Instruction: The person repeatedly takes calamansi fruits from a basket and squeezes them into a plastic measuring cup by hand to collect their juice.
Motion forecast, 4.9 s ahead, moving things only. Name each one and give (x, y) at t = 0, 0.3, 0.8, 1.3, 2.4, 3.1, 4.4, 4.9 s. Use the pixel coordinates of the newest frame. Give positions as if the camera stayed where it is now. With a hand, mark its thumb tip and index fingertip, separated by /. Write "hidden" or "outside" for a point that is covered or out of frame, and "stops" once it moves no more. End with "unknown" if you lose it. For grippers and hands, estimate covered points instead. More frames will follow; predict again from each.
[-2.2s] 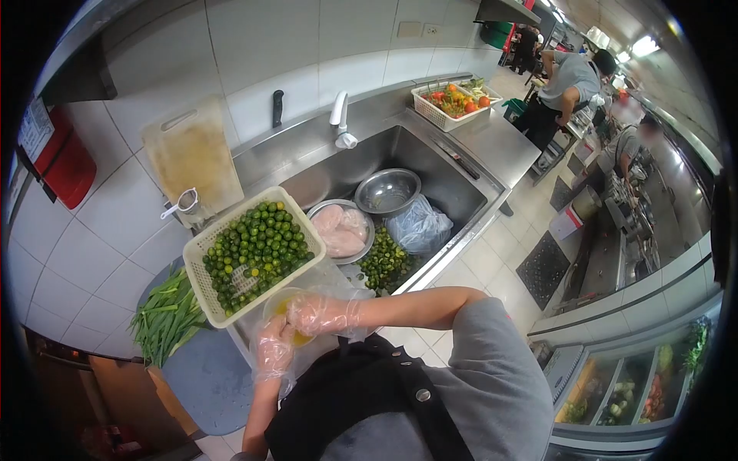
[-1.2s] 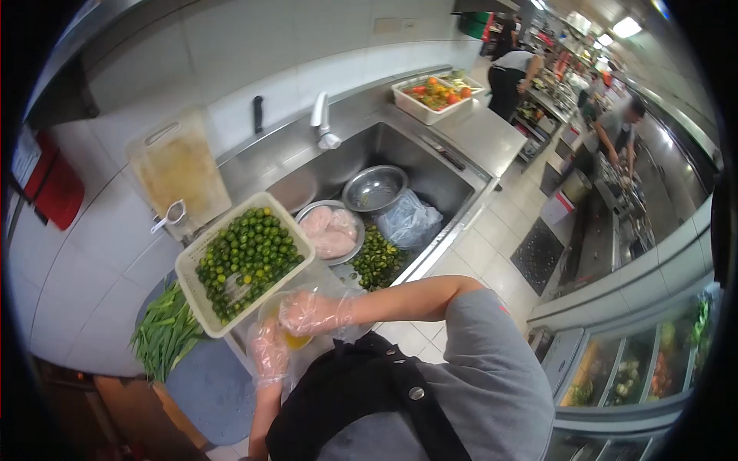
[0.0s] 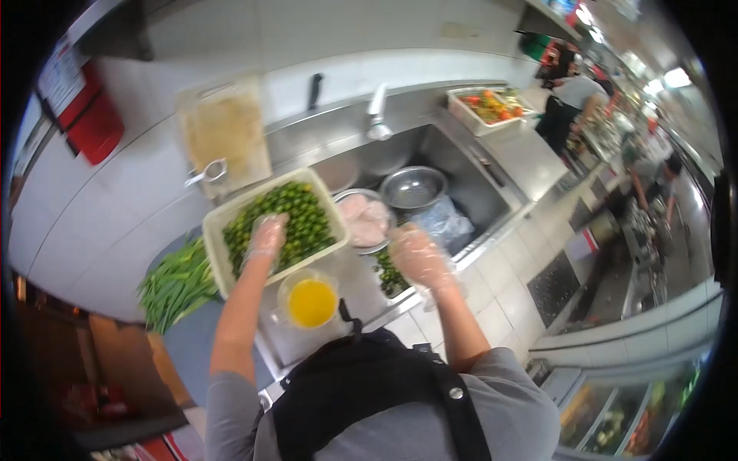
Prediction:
small green calamansi fruit: hidden (289, 225) (298, 291) (298, 292) (299, 294) hidden hidden hidden
left hand: (281, 225)/(283, 218) (289, 230)/(289, 217) (291, 291)/(290, 285) (295, 297)/(292, 293) (296, 296)/(294, 293) stops
right hand: (399, 243)/(400, 240) (354, 247)/(353, 243) (304, 294)/(300, 290) (305, 290)/(301, 290) (308, 299)/(306, 295) (298, 236)/(310, 234) (303, 297)/(305, 291) (304, 291)/(304, 282)

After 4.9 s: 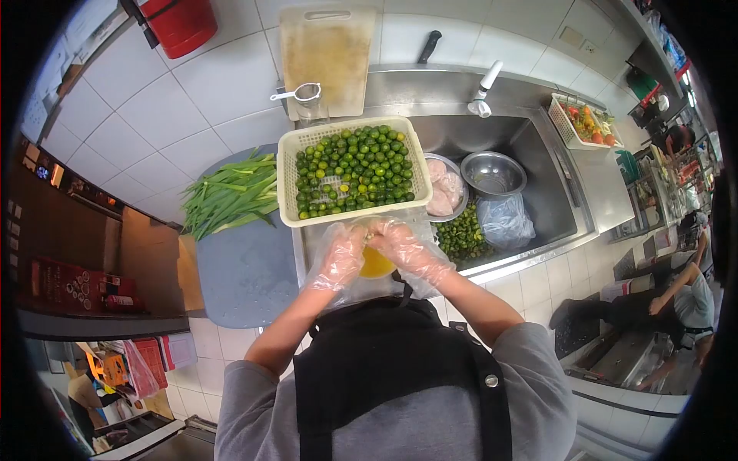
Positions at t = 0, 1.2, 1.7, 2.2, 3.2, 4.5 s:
small green calamansi fruit: hidden hidden hidden hidden (341, 185) (367, 238)
left hand: (360, 238)/(363, 230) (365, 242)/(364, 233) (345, 198)/(340, 199) (325, 183)/(332, 178) (341, 190)/(344, 179) (359, 246)/(363, 235)
right hand: (372, 238)/(374, 229) (376, 242)/(378, 239) (377, 247)/(376, 240) (373, 236)/(374, 227) (458, 215)/(460, 211) (375, 245)/(373, 238)

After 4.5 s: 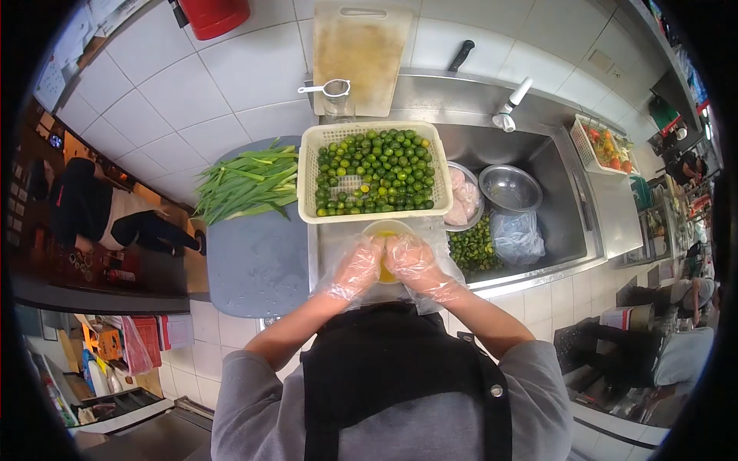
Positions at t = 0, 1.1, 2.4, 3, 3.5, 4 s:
left hand: (376, 250)/(382, 240) (381, 236)/(382, 234) (384, 244)/(388, 225) (381, 250)/(381, 236) (373, 248)/(379, 241) (376, 250)/(386, 241)

